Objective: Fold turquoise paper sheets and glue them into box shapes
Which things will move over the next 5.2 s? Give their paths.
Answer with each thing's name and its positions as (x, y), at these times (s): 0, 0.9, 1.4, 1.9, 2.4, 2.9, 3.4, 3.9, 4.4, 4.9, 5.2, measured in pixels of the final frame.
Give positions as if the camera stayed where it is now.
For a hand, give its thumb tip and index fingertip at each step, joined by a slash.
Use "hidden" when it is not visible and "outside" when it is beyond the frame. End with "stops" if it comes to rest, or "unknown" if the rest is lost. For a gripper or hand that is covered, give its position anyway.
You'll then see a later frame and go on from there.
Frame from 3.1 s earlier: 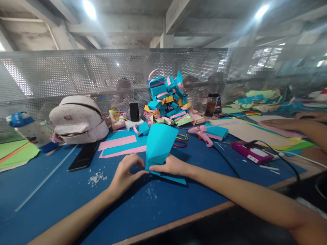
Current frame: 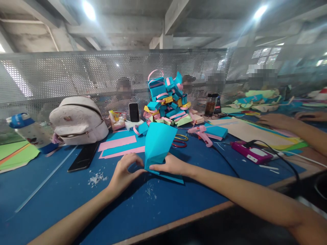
left hand: (148, 170)/(142, 167) (148, 170)/(142, 167) (149, 171)/(143, 166) (151, 174)/(144, 167) (150, 171)/(143, 167) (150, 171)/(143, 168) (149, 171)/(143, 167) (148, 169)/(142, 167) (149, 171)/(142, 167) (149, 170)/(143, 167) (149, 172)/(150, 169)
right hand: (150, 168)/(147, 163) (149, 166)/(150, 163) (149, 165)/(146, 156) (148, 166)/(153, 167) (150, 170)/(154, 169) (149, 171)/(153, 171) (150, 170)/(153, 170) (149, 166)/(155, 171) (148, 166)/(152, 169) (149, 166)/(151, 169) (149, 165)/(149, 167)

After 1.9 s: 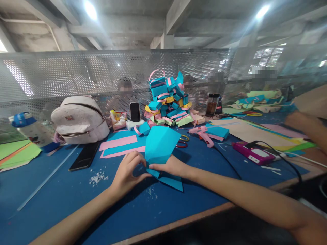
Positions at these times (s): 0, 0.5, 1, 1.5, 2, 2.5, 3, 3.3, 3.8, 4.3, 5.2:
left hand: (152, 174)/(145, 167) (151, 170)/(144, 167) (151, 171)/(144, 167) (151, 170)/(144, 167) (149, 169)/(143, 167) (150, 171)/(143, 167) (150, 170)/(145, 167) (150, 172)/(151, 169) (148, 171)/(151, 172) (147, 170)/(151, 174) (147, 169)/(148, 167)

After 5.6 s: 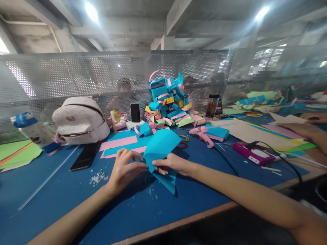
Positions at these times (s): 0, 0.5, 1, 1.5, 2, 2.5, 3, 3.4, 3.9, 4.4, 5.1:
turquoise paper sheet: (159, 151) (156, 149) (158, 150) (159, 150) (158, 150) (158, 150) (158, 151) (157, 149) (161, 150) (159, 144) (161, 144)
left hand: (146, 167)/(148, 166) (145, 169)/(149, 170) (146, 167)/(148, 167) (143, 164)/(147, 165) (144, 165)/(147, 167) (142, 161)/(145, 158) (142, 162)/(145, 164) (145, 165)/(146, 163) (144, 165)/(143, 166) (146, 157)/(148, 174) (146, 158)/(145, 169)
right hand: (151, 162)/(155, 169) (150, 164)/(156, 170) (151, 166)/(155, 168) (152, 167)/(155, 167) (152, 169)/(154, 168) (152, 167)/(155, 166) (152, 167)/(155, 167) (151, 166)/(153, 165) (151, 167)/(150, 165) (152, 159)/(147, 155) (149, 167)/(145, 160)

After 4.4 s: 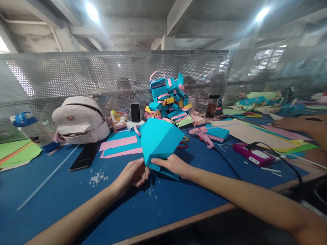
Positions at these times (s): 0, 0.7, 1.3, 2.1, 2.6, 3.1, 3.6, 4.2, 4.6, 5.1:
turquoise paper sheet: (159, 144) (161, 144) (160, 144) (160, 148) (157, 147) (150, 144) (144, 142) (151, 137) (150, 153) (148, 149)
left hand: (146, 157)/(148, 175) (146, 158)/(145, 169) (145, 157)/(146, 168) (149, 164)/(142, 167) (149, 166)/(143, 145) unknown
right hand: (152, 160)/(147, 156) (149, 167)/(145, 161) (151, 162)/(147, 158) (152, 162)/(149, 155) (154, 166)/(143, 153) (167, 133)/(163, 131) (158, 147)/(156, 139) (161, 144)/(159, 146) (155, 153)/(154, 145) (157, 154)/(155, 152)

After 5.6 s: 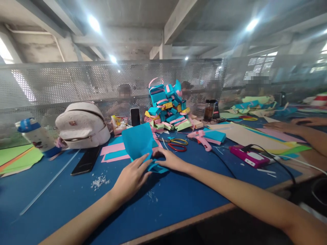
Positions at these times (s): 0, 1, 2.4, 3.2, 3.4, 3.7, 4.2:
turquoise paper sheet: (141, 145) (143, 145) (149, 144) (154, 144) (154, 144) (154, 144) (150, 141)
left hand: (150, 172)/(154, 161) (144, 163)/(150, 156) (141, 167)/(154, 165) (146, 173)/(154, 171) (146, 173)/(154, 171) (144, 171)/(154, 170) (143, 169)/(153, 167)
right hand: (155, 162)/(153, 156) (158, 156)/(157, 150) (156, 169)/(153, 136) (155, 164)/(152, 144) (155, 162)/(152, 143) (157, 155)/(154, 142) (158, 151)/(152, 144)

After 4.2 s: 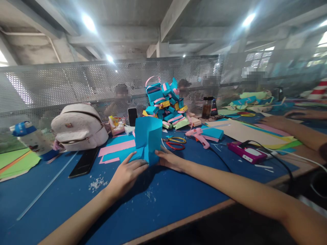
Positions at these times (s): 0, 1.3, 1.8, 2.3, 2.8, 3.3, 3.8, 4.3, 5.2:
turquoise paper sheet: (147, 142) (141, 143) (142, 147) (142, 162) (142, 151) (145, 153) (145, 152) (148, 152) (151, 155)
left hand: (140, 170)/(150, 167) (134, 165)/(146, 164) (130, 159)/(141, 162) (136, 161)/(148, 153) (144, 167)/(147, 151) (143, 166)/(146, 149) (143, 166)/(147, 149) (146, 169)/(153, 155) (144, 167)/(151, 152)
right hand: (154, 151)/(149, 144) (153, 155)/(150, 149) (153, 154)/(149, 151) (148, 170)/(150, 168) (149, 158)/(147, 160) (149, 163)/(146, 168) (148, 163)/(147, 167) (147, 165)/(159, 169) (149, 158)/(160, 166)

